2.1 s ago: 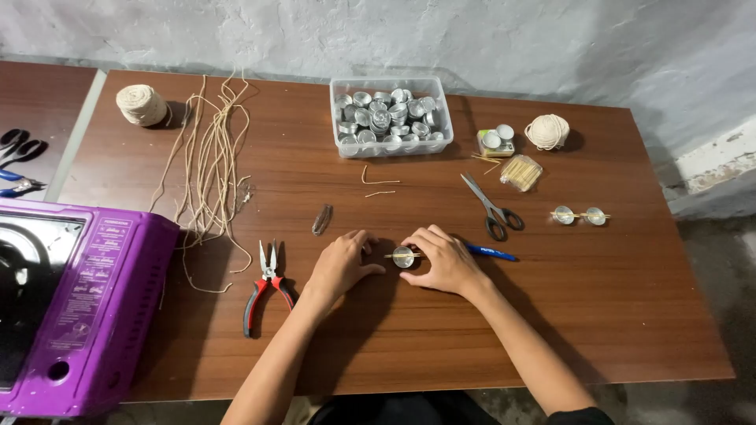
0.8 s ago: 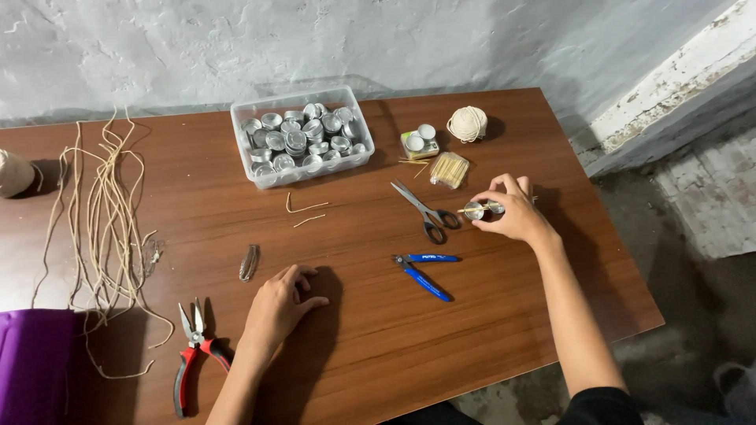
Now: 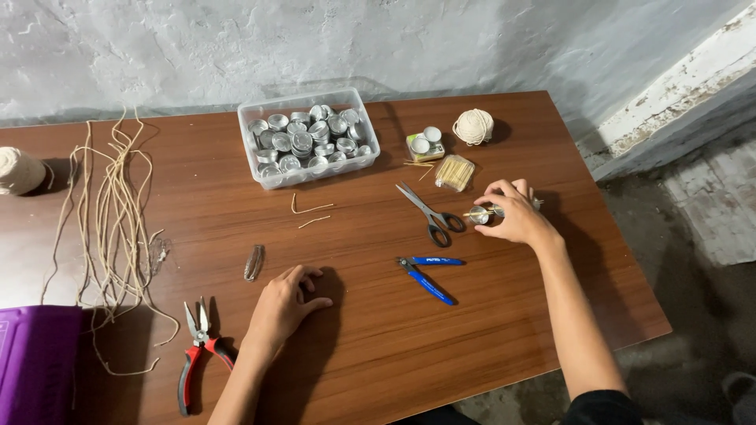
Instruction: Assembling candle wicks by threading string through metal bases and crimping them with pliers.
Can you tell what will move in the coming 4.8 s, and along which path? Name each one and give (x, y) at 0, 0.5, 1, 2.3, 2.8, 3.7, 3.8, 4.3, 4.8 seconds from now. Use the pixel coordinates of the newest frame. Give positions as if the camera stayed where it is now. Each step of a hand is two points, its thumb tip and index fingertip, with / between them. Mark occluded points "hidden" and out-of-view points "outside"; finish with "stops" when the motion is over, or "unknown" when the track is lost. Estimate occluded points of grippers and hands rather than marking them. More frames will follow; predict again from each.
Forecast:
black-handled scissors: (431, 215) (422, 212) (386, 218) (395, 204) (381, 261) (367, 270) stops
length of wick string: (314, 221) (314, 221) (314, 221) (322, 219) (338, 238) (345, 247) stops
left hand: (327, 304)/(317, 277) (326, 305)/(316, 277) (325, 304)/(312, 279) (314, 231)/(315, 226) (327, 244)/(329, 238) (341, 254)/(342, 245) stops
right hand: (478, 234)/(479, 207) (423, 238)/(425, 212) (395, 249)/(405, 221) (399, 231)/(404, 211) (383, 293)/(359, 271) (354, 290)/(353, 290) (357, 290)/(356, 291) stops

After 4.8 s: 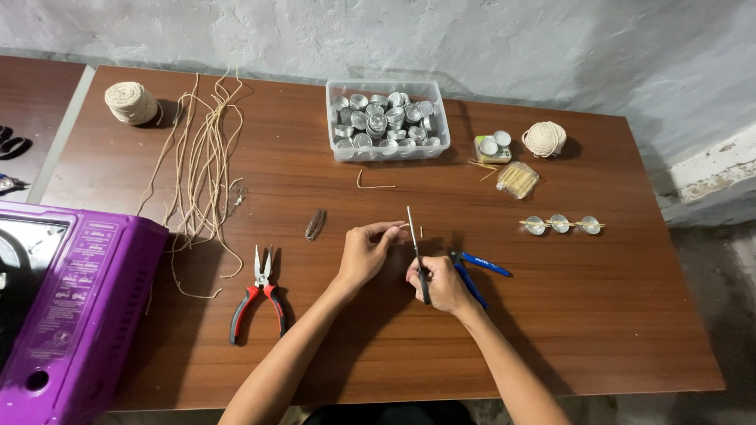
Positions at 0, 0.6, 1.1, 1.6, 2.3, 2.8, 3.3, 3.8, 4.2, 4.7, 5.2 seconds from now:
black-handled scissors: (418, 256) (470, 210) (460, 209) (453, 207) (446, 208) stops
length of wick string: (403, 224) (383, 215) (369, 208) stops
left hand: (400, 228)/(407, 224) (367, 208)/(365, 205) (334, 226)/(332, 211) (326, 234)/(306, 224) (340, 240)/(307, 216) stops
right hand: (409, 272)/(409, 276) (475, 235)/(479, 216) (473, 226)/(474, 209) (454, 233)/(462, 216) (506, 190)/(523, 164) (512, 191)/(521, 163) (510, 197)/(514, 161) (512, 187)/(501, 180) (519, 192)/(505, 187) (509, 190)/(506, 183) (507, 193)/(503, 189)

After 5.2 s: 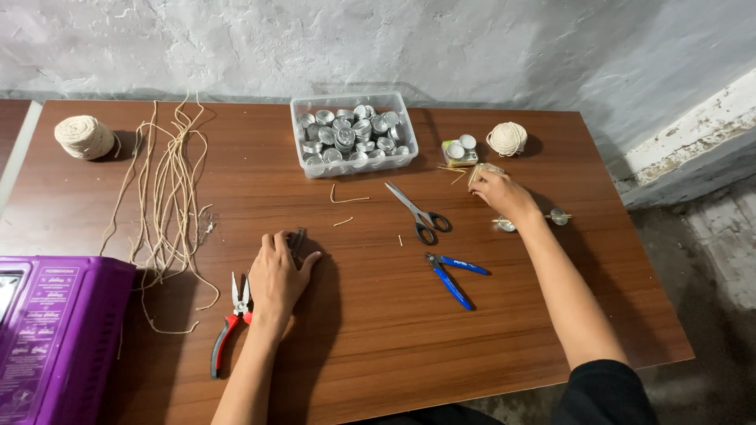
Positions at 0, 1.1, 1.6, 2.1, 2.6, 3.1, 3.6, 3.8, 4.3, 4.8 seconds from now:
tiny wick snippet: (400, 240) (400, 240) (400, 240) (400, 240) (400, 240) (400, 240) (400, 240) (399, 240) (391, 246) (385, 260)
pair of toothpicks: hidden hidden hidden (431, 227) (381, 263) (378, 269) (366, 257) (363, 255) (364, 254) (366, 262)
left hand: (319, 258)/(283, 237) (321, 259)/(285, 239) (320, 260)/(285, 239) (341, 257)/(331, 243) (380, 274)/(377, 265) (381, 275)/(380, 268) (368, 264)/(367, 256) stops
right hand: (476, 193)/(473, 190) (475, 182)/(476, 183) (465, 187)/(467, 182) (440, 207)/(437, 207) (383, 258)/(380, 252) (377, 266)/(380, 250) (414, 237)/(416, 231) (402, 247)/(408, 241) (397, 250)/(400, 251) (385, 272)/(383, 260)

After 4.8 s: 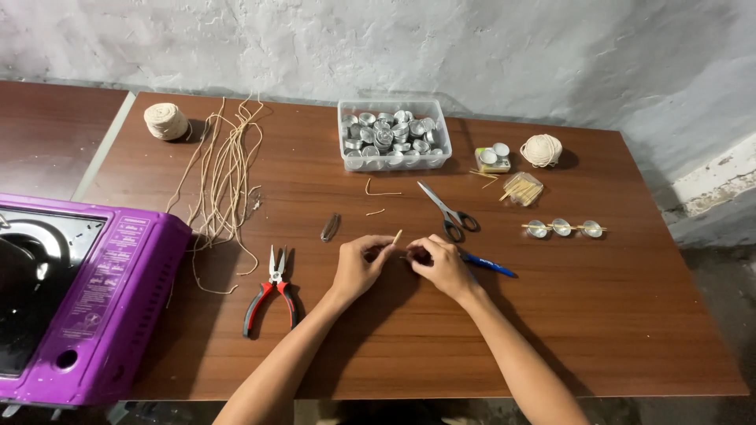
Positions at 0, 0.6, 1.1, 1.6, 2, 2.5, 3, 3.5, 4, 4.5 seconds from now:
tiny wick snippet: (412, 248) (401, 262) (401, 262) (401, 262) (401, 262) (401, 262) (401, 262) (401, 262) (401, 262) hidden
pair of toothpicks: (395, 240) (389, 255) stops
small coil of thin wire: (331, 227) (331, 227) (347, 224) (401, 250) (395, 248) (396, 260) (401, 255) (387, 238) stops
blue wire cutters: (487, 264) (487, 264) (487, 264) (487, 264) (487, 264) (487, 264) (487, 264) (474, 268) (468, 285) (421, 273)
left hand: (396, 247)/(397, 240) (376, 257)/(376, 242) (346, 228)/(345, 224) (398, 255)/(395, 241) (392, 243)/(392, 238) (402, 257)/(405, 257) (408, 253)/(406, 242) (391, 242)/(394, 231) (394, 246)/(395, 235) (396, 245)/(399, 234)
right hand: (412, 261)/(410, 249) (412, 252)/(413, 241) (413, 250)/(414, 240) (409, 245)/(410, 239) (409, 248)/(408, 246) (426, 239)/(420, 237) (397, 261)/(396, 260) (470, 299)/(496, 259) (477, 289)/(448, 282) (425, 278)/(404, 278)

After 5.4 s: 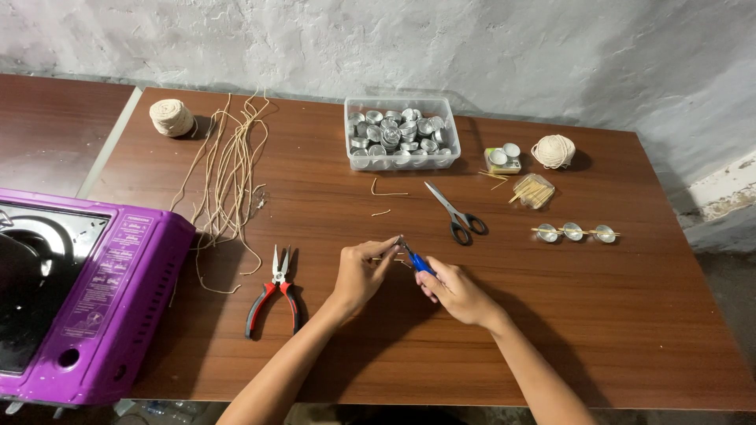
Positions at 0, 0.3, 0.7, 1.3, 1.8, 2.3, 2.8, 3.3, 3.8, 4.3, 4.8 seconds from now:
blue wire cutters: (421, 263) (421, 264) (417, 263) (415, 265) (416, 265) (416, 266) (421, 263) (423, 262) (446, 264) (484, 275) (490, 270)
left hand: (398, 251)/(403, 238) (393, 248)/(400, 237) (399, 249)/(406, 240) (397, 249)/(405, 241) (398, 249)/(404, 243) (397, 249)/(402, 242) (399, 248)/(405, 242) (400, 248)/(407, 244) (366, 232)/(366, 231) (337, 233)/(329, 228) (337, 234)/(335, 219)
right hand: (421, 273)/(417, 282) (416, 270)/(413, 262) (419, 274)/(418, 284) (419, 273)/(412, 284) (419, 276)/(416, 284) (419, 276)/(416, 288) (422, 271)/(415, 272) (419, 270)/(424, 251) (444, 275)/(448, 255) (482, 288)/(489, 258) (479, 273)/(480, 257)

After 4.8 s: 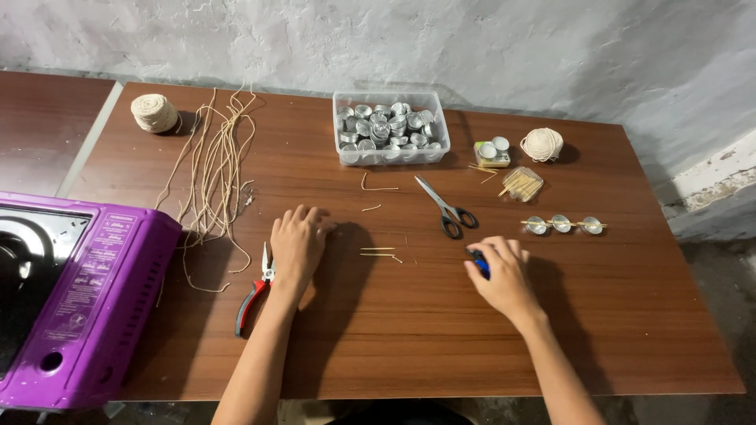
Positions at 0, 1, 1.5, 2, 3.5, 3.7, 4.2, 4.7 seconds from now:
pair of toothpicks: (377, 251) (389, 247) (402, 232) (393, 237) (420, 250) (422, 250) (420, 256) (413, 260)
left hand: (327, 230)/(325, 215) (372, 248)/(365, 245) (383, 237)/(387, 235) (384, 239)/(386, 237) (406, 260)/(409, 253) (407, 257)/(409, 252) (408, 260)/(408, 255) (404, 266)/(402, 261)
right hand: (469, 266)/(471, 251) (418, 261)/(424, 256) (419, 257)/(420, 252) (425, 256)/(427, 252) (419, 273)/(422, 277) (415, 273)/(421, 275) (411, 254)/(409, 252) (408, 258)/(408, 257)

